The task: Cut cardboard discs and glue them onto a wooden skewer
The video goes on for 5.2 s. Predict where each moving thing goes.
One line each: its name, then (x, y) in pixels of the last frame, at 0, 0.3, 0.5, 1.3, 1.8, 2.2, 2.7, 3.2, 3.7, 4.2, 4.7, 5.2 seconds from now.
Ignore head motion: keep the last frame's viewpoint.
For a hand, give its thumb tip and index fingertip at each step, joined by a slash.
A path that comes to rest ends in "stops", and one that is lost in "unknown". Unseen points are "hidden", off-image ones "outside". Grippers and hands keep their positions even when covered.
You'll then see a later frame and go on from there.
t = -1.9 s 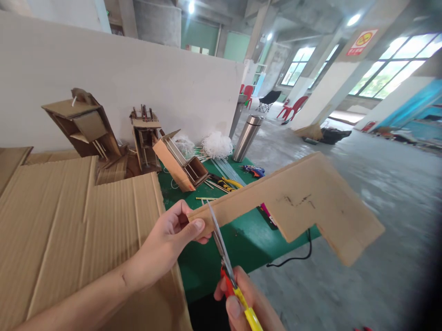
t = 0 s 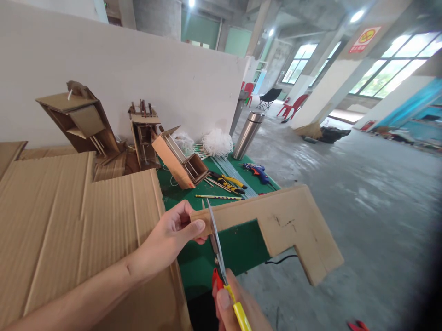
red and yellow scissors: hidden hidden hidden (221, 270) (226, 266) (249, 234) (193, 168) (200, 178) (200, 179) (201, 183) (204, 181) (205, 181)
notched cardboard sheet: (285, 223) (278, 223) (274, 223) (263, 216) (264, 222) stops
small cardboard piece: hidden hidden hidden hidden (196, 216) (189, 204) (156, 183) (157, 186) (159, 188) (160, 194) (159, 193) (176, 203)
left hand: (212, 219)/(194, 226) (212, 220)/(194, 226) (211, 219)/(194, 227) (209, 219)/(191, 223) (208, 216)/(193, 219) (196, 207)/(187, 210) (163, 184)/(160, 189) (154, 185)/(158, 190) (153, 183)/(167, 189) (157, 182)/(169, 193) (157, 183)/(168, 194) (185, 210)/(181, 211)

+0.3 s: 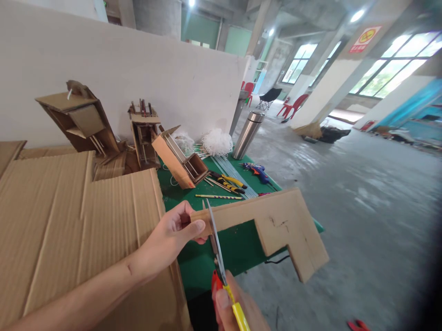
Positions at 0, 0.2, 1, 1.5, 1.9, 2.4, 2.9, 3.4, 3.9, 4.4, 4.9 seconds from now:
red and yellow scissors: hidden hidden (220, 270) (226, 265) (249, 234) (193, 168) (200, 178) (200, 179) (201, 182) (204, 181) (205, 181)
notched cardboard sheet: (278, 222) (274, 223) (263, 216) (264, 221) stops
small cardboard piece: hidden hidden hidden (196, 215) (189, 204) (156, 182) (157, 186) (159, 188) (160, 194) (159, 193) (176, 203)
left hand: (212, 220)/(194, 226) (211, 219)/(194, 227) (209, 219)/(191, 223) (208, 216)/(192, 219) (196, 207)/(187, 210) (163, 184)/(159, 189) (154, 184)/(158, 189) (152, 183)/(167, 189) (157, 182)/(169, 193) (157, 183)/(168, 194) (185, 210)/(181, 211)

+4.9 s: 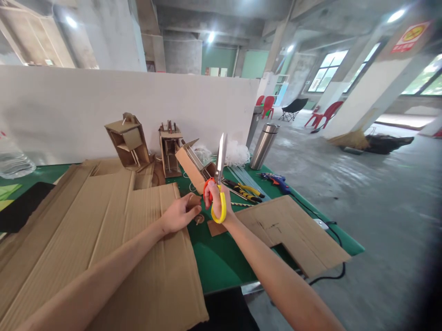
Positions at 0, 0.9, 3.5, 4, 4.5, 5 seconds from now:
small cardboard piece: (194, 200) (199, 209) (198, 202) (193, 199) (192, 198) (189, 200)
left hand: (201, 206)/(199, 208) (206, 227)/(207, 210) (197, 220)/(203, 204) (197, 207)/(199, 202) (195, 194)/(194, 203) (195, 198)/(191, 208)
right hand: (210, 179)/(208, 197) (220, 176)/(214, 192) unknown

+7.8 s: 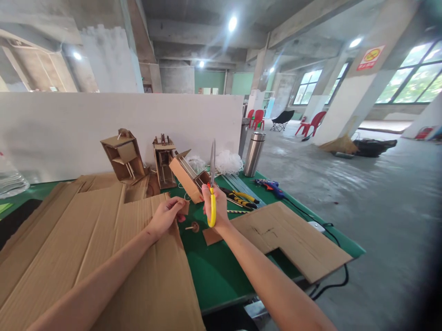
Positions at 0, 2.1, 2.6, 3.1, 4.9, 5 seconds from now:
red and yellow scissors: (212, 187) outside (201, 326) (200, 330) (213, 287) (213, 287)
small cardboard piece: (184, 207) (157, 297) (158, 295) (159, 295) (184, 239) (184, 239)
left hand: (188, 199)/(188, 206) (146, 291)/(144, 320) (151, 288)/(142, 315) (153, 289)/(146, 322) (194, 238)/(200, 269) (195, 237)/(200, 270)
right hand: (203, 185)/(206, 197) outside outside outside (194, 314)/(191, 311) (194, 314)/(191, 311)

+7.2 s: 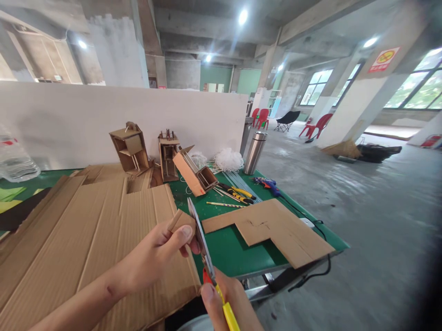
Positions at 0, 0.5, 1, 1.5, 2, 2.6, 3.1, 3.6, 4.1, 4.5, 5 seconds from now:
red and yellow scissors: (209, 270) (210, 271) (210, 271) (210, 271) (209, 271) (209, 273) (209, 274) (209, 273) (210, 275) (210, 275) (222, 272)
left hand: (193, 226)/(197, 250) (192, 224)/(193, 252) (195, 227)/(194, 256) (194, 227)/(196, 257) (194, 225)/(195, 253) (195, 227)/(195, 253) (193, 226)/(192, 252) (193, 224)/(194, 256) (193, 226)/(196, 258) (191, 230)/(197, 263) (183, 231)/(188, 249)
right hand: (200, 284)/(199, 300) (207, 294)/(199, 296) unknown

